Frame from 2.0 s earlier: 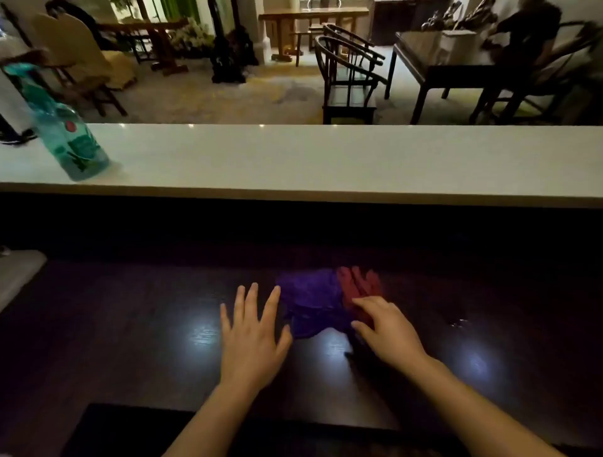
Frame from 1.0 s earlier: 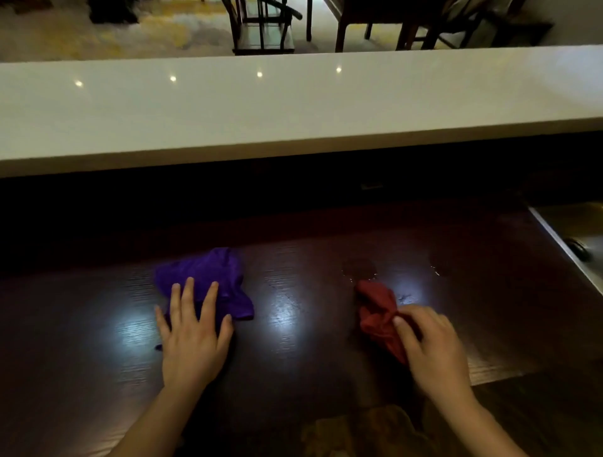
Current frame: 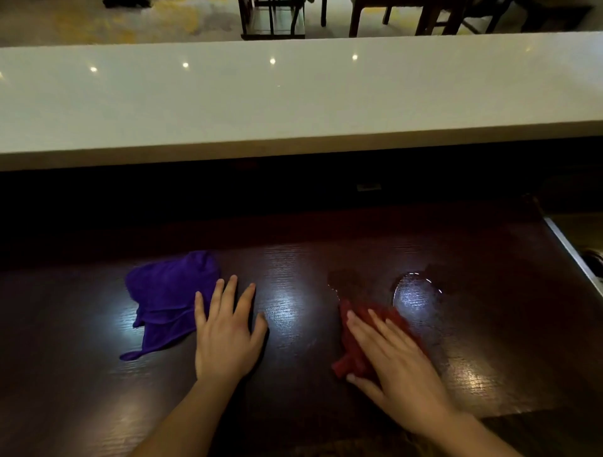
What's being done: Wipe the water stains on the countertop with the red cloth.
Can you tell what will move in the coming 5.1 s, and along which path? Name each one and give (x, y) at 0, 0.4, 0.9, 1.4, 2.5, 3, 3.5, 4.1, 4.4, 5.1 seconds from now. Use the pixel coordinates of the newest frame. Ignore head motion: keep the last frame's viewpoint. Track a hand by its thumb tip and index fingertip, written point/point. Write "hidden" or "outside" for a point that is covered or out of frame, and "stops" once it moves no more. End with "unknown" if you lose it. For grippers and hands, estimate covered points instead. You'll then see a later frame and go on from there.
red cloth: (373, 337) (355, 289) (335, 294) (321, 291) (353, 256) (316, 252) (321, 250) (285, 285) (379, 298) (412, 293)
left hand: (260, 314)/(250, 288) (259, 313)/(250, 287) (261, 313)/(250, 287) (260, 313)/(250, 286) (258, 312)/(250, 286) (259, 313)/(250, 287) (259, 316)/(254, 290) (258, 315)/(254, 296) (270, 322)/(262, 297) (351, 325)/(339, 296)
right hand: (347, 380)/(352, 317) (339, 310)/(360, 263) (316, 322)/(327, 272) (304, 320)/(310, 272) (330, 266)/(343, 236) (297, 261)/(301, 238) (298, 266)/(301, 246) (269, 316)/(265, 291) (364, 310)/(365, 287) (402, 322)/(394, 298)

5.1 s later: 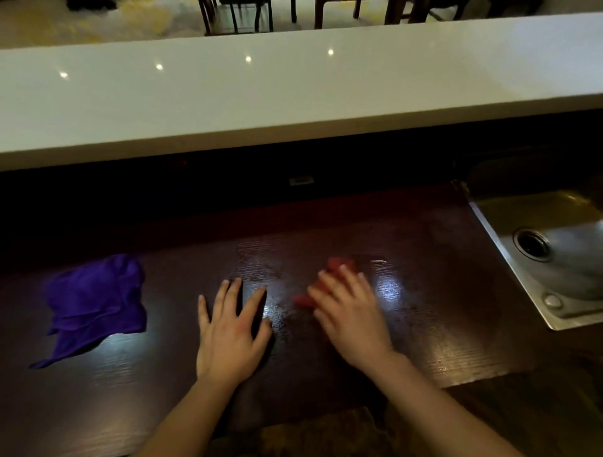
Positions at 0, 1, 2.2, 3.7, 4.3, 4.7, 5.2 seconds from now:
red cloth: (330, 283) (325, 261) (331, 226) (280, 262) (346, 317) (330, 310) (267, 284)
left hand: (266, 318)/(260, 290) (262, 315)/(255, 291) (260, 316)/(254, 292) (258, 315)/(252, 293) (257, 316)/(252, 297) (260, 316)/(253, 296) (253, 316)/(247, 298)
right hand: (318, 312)/(314, 288) (321, 247)/(320, 231) (323, 237)/(327, 218) (281, 276)/(274, 255) (354, 332)/(343, 310) (335, 328)/(323, 304) (271, 299)/(259, 282)

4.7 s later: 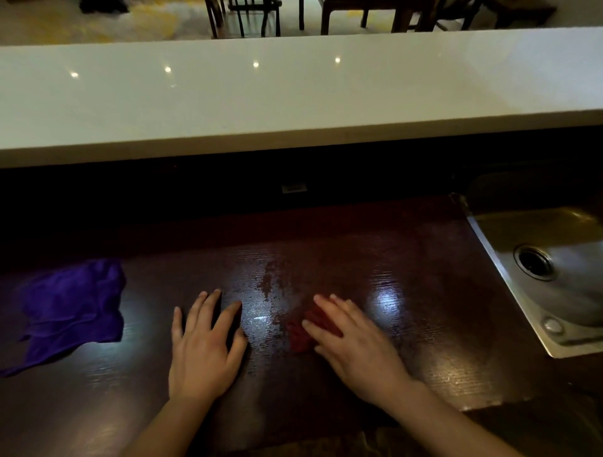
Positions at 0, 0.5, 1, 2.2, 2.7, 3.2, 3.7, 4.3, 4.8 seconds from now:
red cloth: (314, 327) (246, 296) (242, 306) (190, 324) (249, 280) (325, 299) (196, 359) (192, 314) (142, 326)
left hand: (239, 331)/(235, 308) (232, 331)/(228, 311) (174, 351)/(181, 329) (128, 370)/(132, 342) (129, 369)/(134, 341) (128, 370)/(134, 344) (136, 370)/(142, 339) (121, 368)/(124, 351) (114, 367)/(116, 350)
right hand: (318, 346)/(307, 320) (252, 313)/(241, 294) (253, 318)/(249, 294) (212, 335)/(199, 317) (253, 296)/(252, 275) (328, 322)/(332, 296) (214, 373)/(200, 349) (207, 322)/(198, 306) (165, 338)/(152, 321)

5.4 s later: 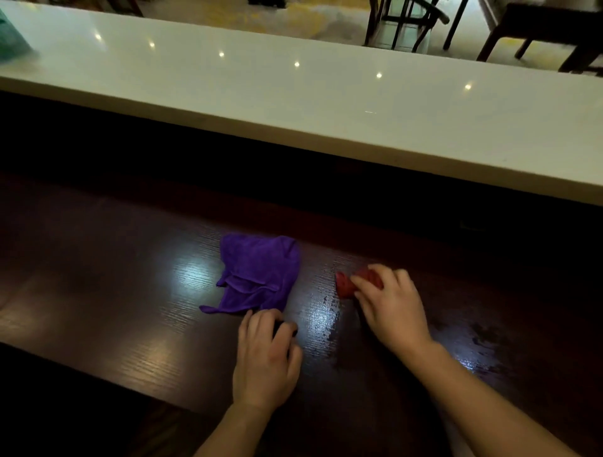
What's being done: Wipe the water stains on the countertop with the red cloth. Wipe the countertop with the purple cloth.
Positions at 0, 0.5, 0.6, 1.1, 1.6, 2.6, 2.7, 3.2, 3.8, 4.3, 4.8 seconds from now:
red cloth: (359, 284) (353, 237) (352, 228) stops
purple cloth: (257, 273) (257, 273) (257, 273) (323, 298) (350, 374) (346, 303) (354, 365) (387, 396) (532, 442) (557, 448) outside
left hand: (291, 340)/(290, 332) (288, 339)/(286, 331) (287, 338)/(285, 331) (287, 328)/(280, 306) (288, 329)/(285, 307) (298, 334)/(292, 310) (296, 334)/(292, 310) (323, 351)/(313, 315) (392, 388)/(383, 344) (397, 386)/(382, 344) (438, 385)/(421, 343)
right hand: (360, 293)/(358, 276) (310, 246)/(308, 225) (270, 263)/(263, 235) (323, 312)/(323, 285) (338, 415)/(331, 367) (324, 318)/(331, 287) (337, 392)/(334, 349) (368, 425)/(370, 380) outside/(519, 422) outside/(547, 420) outside/(567, 421)

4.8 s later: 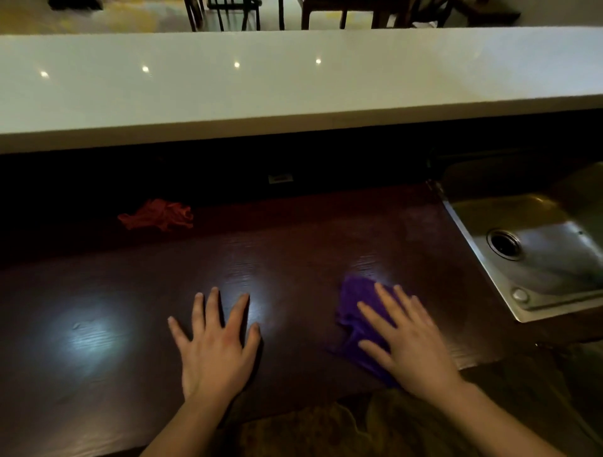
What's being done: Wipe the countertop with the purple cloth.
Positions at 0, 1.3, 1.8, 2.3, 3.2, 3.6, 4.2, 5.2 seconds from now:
purple cloth: (373, 325) (428, 276) (336, 269) (286, 220) (341, 224) (305, 307) (249, 324) (315, 285)
left hand: (255, 324)/(243, 296) (252, 323)/(243, 295) (250, 324)/(243, 297) (248, 325)/(240, 299) (236, 320)/(228, 291) (231, 323)/(223, 293) (105, 350)/(101, 322) (115, 356)/(115, 323)
right hand: (361, 341)/(361, 304) (407, 275)/(423, 261) (307, 286)/(322, 253) (261, 221)/(275, 198) (329, 227)/(339, 209) (293, 328)/(291, 291) (237, 357)/(235, 315) (295, 299)/(320, 278)

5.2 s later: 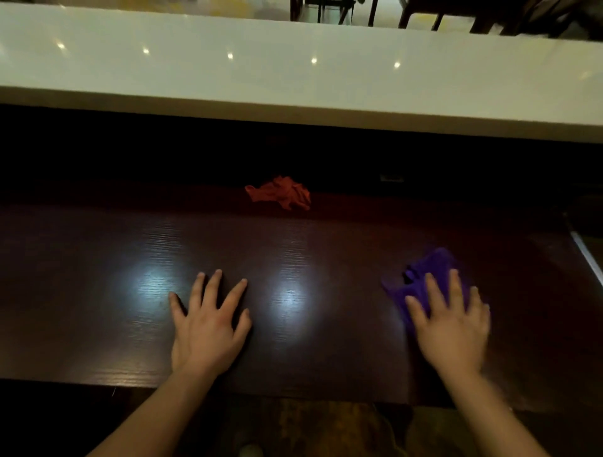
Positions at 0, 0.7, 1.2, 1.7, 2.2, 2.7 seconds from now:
purple cloth: (431, 290) (449, 338) (406, 284) (328, 279) (241, 243) hidden
left hand: (245, 311)/(241, 282) (347, 316)/(338, 288) (348, 316)/(340, 289) (273, 317)/(276, 290) (129, 304)/(136, 275) outside
right hand: (412, 299)/(431, 284) (433, 361)/(439, 323) (383, 299)/(390, 271) (307, 287)/(315, 260) (225, 244)/(241, 235) (145, 199)/(179, 219)

